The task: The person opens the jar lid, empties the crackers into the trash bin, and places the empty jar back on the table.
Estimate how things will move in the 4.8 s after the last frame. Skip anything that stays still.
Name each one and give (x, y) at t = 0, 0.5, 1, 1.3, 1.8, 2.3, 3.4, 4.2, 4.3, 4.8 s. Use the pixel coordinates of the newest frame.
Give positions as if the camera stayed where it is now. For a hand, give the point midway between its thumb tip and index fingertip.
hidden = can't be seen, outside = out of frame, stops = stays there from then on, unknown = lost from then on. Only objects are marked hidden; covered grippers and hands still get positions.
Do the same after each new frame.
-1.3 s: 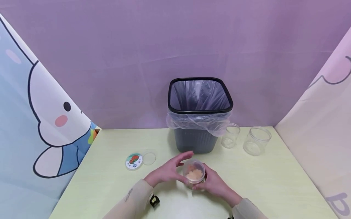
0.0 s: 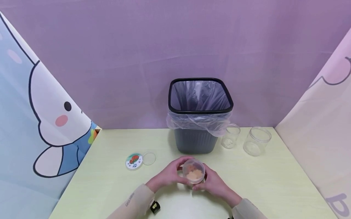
translucent round jar lid: (194, 171) (193, 171) (192, 169) (187, 164) (171, 158) (168, 164) stops
left hand: (191, 171) (191, 171) (190, 169) (185, 166) (169, 159) (165, 163) (163, 154) (165, 127) (165, 121) (172, 113)

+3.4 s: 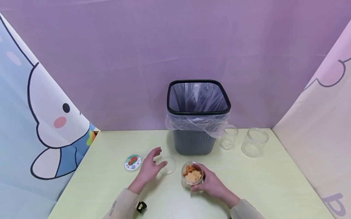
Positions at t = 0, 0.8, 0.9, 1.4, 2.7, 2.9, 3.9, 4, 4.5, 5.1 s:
clear plastic jar: (192, 176) (192, 176) (192, 176) (192, 176) (192, 176) (192, 176) (206, 162) (210, 156) (230, 136) (250, 101)
bunch of orange crackers: (192, 175) (192, 174) (192, 174) (192, 175) (192, 175) (192, 175) (206, 160) (210, 155) (230, 135) (250, 103)
left hand: (162, 155) (164, 128) (164, 122) (170, 114) (174, 102) stops

